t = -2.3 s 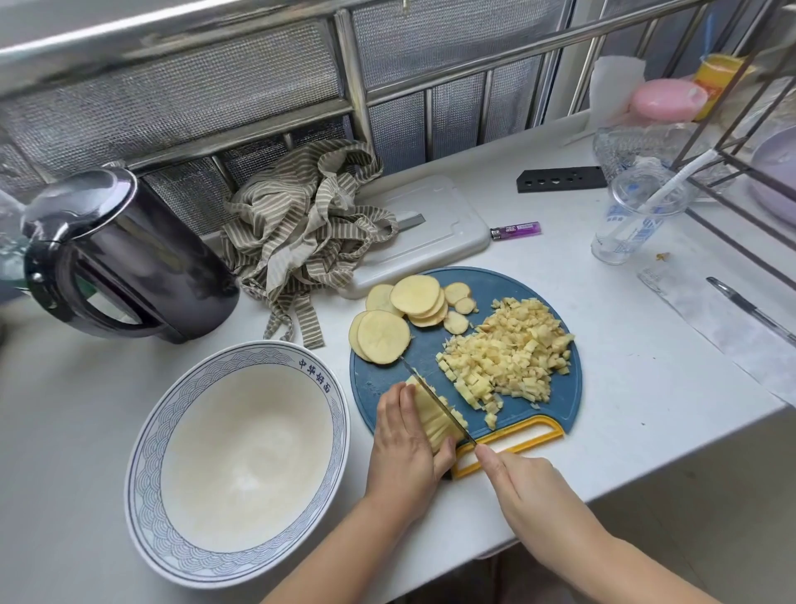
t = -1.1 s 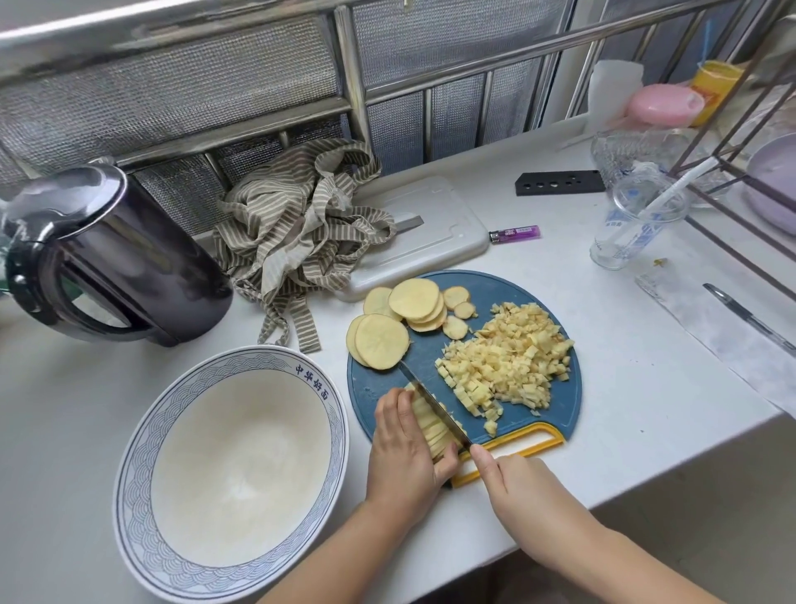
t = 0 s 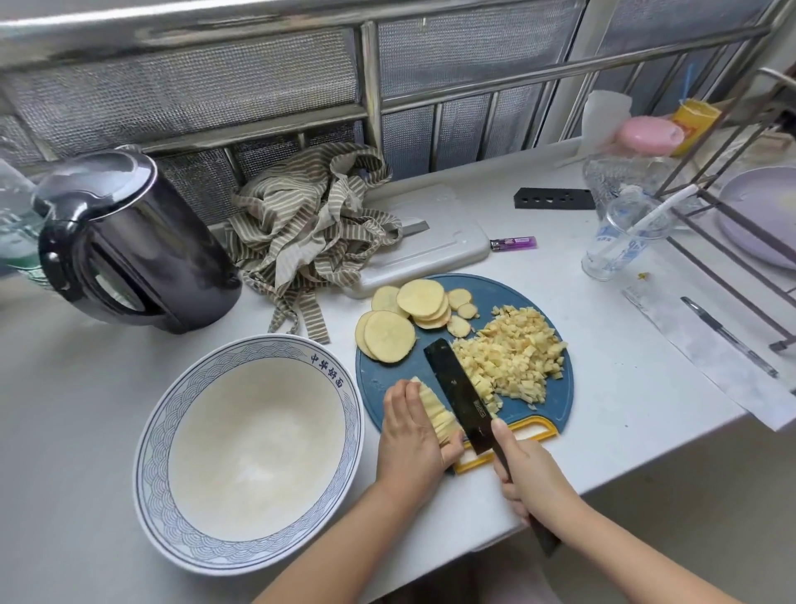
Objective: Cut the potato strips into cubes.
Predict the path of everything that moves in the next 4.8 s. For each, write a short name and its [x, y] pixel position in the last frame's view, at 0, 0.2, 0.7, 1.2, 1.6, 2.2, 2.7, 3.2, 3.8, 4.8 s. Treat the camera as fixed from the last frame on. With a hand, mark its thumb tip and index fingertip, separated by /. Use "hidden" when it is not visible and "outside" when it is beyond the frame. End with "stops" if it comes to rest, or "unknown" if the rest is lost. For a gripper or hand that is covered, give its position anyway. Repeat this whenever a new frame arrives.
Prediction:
black kitchen knife: [473, 415] [478, 408] [468, 414] [462, 419] [459, 421] [452, 415] [450, 414] [448, 413] [479, 414] [452, 416]
right hand: [493, 417]/[512, 466] [499, 414]/[522, 466] [493, 433]/[520, 488] [489, 438]/[513, 488] [486, 439]/[509, 492] [478, 430]/[498, 488] [474, 424]/[500, 479] [470, 426]/[479, 480] [500, 419]/[524, 470] [474, 430]/[498, 486]

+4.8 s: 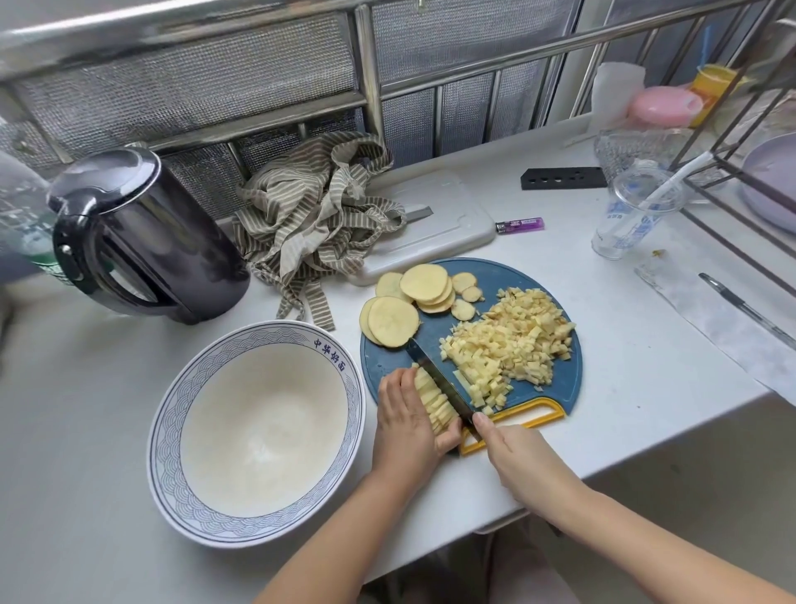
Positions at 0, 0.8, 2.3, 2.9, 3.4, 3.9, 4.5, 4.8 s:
right hand: [476, 411]/[501, 465] [472, 415]/[500, 470] [477, 415]/[501, 467] [476, 427]/[500, 478] [474, 425]/[498, 478] [476, 410]/[498, 465] [468, 412]/[486, 466] [459, 417]/[470, 461]

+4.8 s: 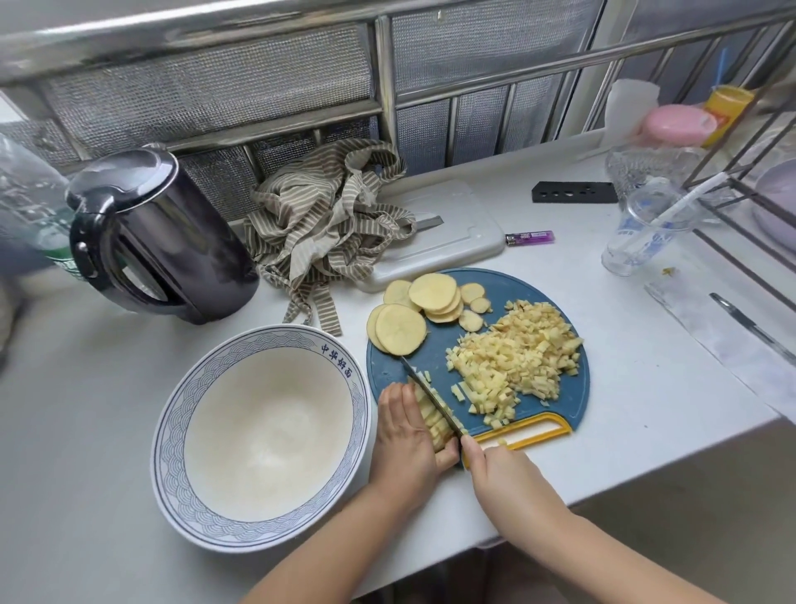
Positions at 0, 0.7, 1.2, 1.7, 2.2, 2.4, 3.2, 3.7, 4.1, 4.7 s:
black kitchen knife: [445, 412] [466, 409] [453, 420] [471, 420] [464, 414] [482, 407] [451, 421] [438, 428] [430, 432] [431, 430]
left hand: [461, 438]/[407, 392] [455, 435]/[412, 389] [453, 435]/[411, 389] [452, 436]/[409, 390] [450, 432]/[405, 384] [456, 423]/[405, 386] [447, 430]/[400, 392] [437, 434]/[401, 404] [449, 436]/[406, 397] [440, 435]/[413, 396]
right hand: [465, 429]/[473, 474] [493, 432]/[500, 488] [478, 434]/[495, 495] [492, 424]/[510, 479] [491, 432]/[509, 489] [504, 427]/[522, 483] [481, 443]/[506, 494] [472, 455]/[483, 497] [463, 464]/[477, 494] unknown

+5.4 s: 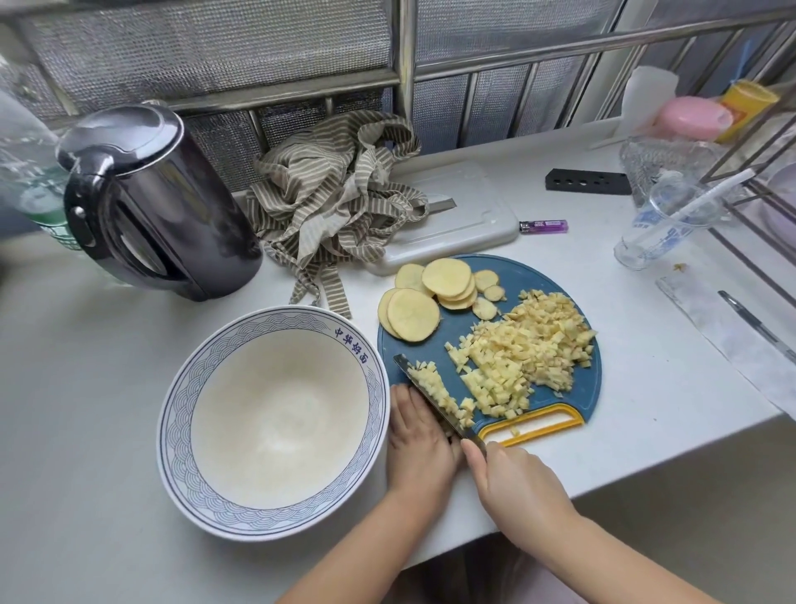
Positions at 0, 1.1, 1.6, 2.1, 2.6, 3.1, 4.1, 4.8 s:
left hand: [456, 432]/[414, 397] [435, 416]/[412, 396] [420, 407]/[410, 396] [418, 406]/[412, 399] [454, 427]/[416, 396] [466, 434]/[409, 395] [426, 413]/[403, 396] [414, 404]/[405, 392]
right hand: [459, 437]/[480, 459] [521, 464]/[481, 462] [476, 461]/[479, 475] [461, 447]/[485, 480] [467, 427]/[482, 469] [465, 443]/[487, 464] [466, 433]/[497, 487] [456, 431]/[479, 485]

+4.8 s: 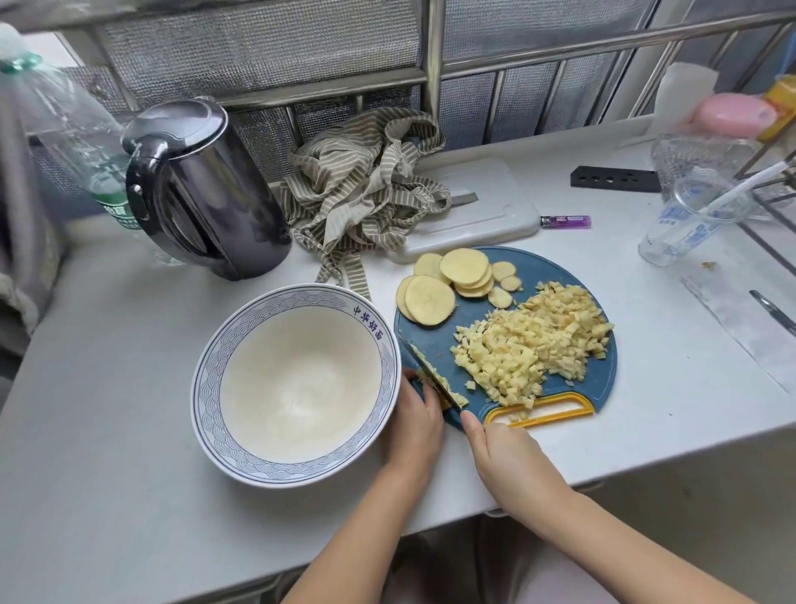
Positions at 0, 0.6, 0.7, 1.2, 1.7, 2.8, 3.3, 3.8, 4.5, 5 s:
black kitchen knife: [443, 387] [464, 382] [471, 379] [478, 367] [480, 375] [451, 398] [493, 361] [515, 315] [544, 310] [556, 318]
left hand: [425, 382]/[417, 372] [428, 372]/[422, 374] [426, 375]/[425, 370] [431, 372]/[443, 359] [440, 406]/[430, 391] [439, 400]/[438, 399] [426, 380]/[428, 369] [386, 372]/[390, 355] [483, 382]/[476, 403] [529, 401]/[515, 412]
right hand: [463, 407]/[483, 460] [485, 391]/[499, 447] [496, 387]/[512, 444] [504, 388]/[522, 442] [507, 398]/[524, 452] [477, 407]/[486, 461] [517, 359]/[551, 404] [537, 313]/[574, 351] [566, 310]/[604, 354] [579, 319]/[614, 360]

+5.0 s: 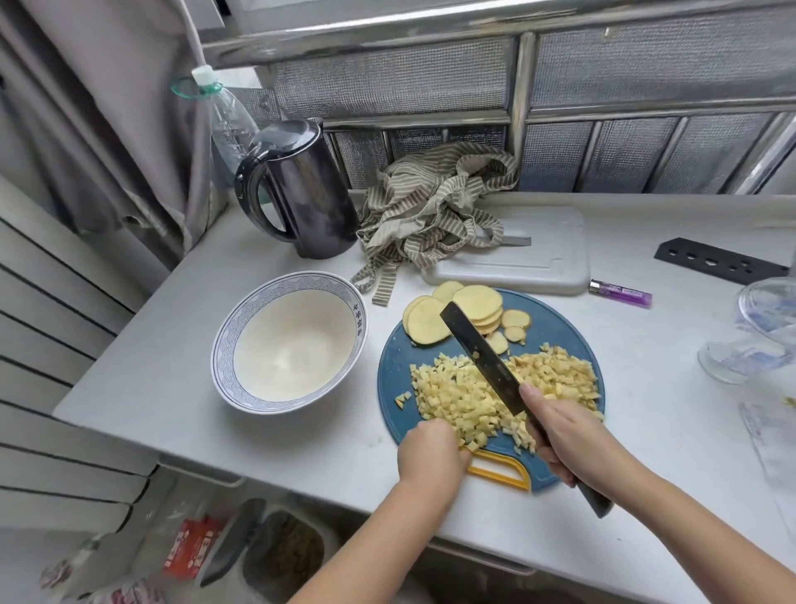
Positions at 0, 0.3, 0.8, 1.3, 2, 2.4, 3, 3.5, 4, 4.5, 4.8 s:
black kitchen knife: [496, 374] [500, 375] [510, 377] [518, 377] [539, 374] [552, 341] [545, 357] [579, 371] [608, 354] [616, 375] [605, 357]
left hand: [464, 447]/[447, 451] [453, 445]/[450, 447] [463, 456]/[459, 468] [466, 459]/[467, 475] [530, 325]/[473, 280] [467, 317]/[464, 298] [570, 391]/[579, 337] [520, 388]/[520, 339] [464, 346]/[466, 345] [458, 379]/[428, 337] [439, 341]/[409, 302]
right hand: [518, 384]/[540, 440] [523, 387]/[545, 445] [529, 387]/[543, 442] [536, 384]/[553, 441] [558, 359]/[571, 426] [580, 353]/[601, 415] [554, 359]/[593, 365] [643, 407]/[631, 384] [649, 368]/[698, 411] [630, 411]/[682, 450] [615, 390]/[662, 428]

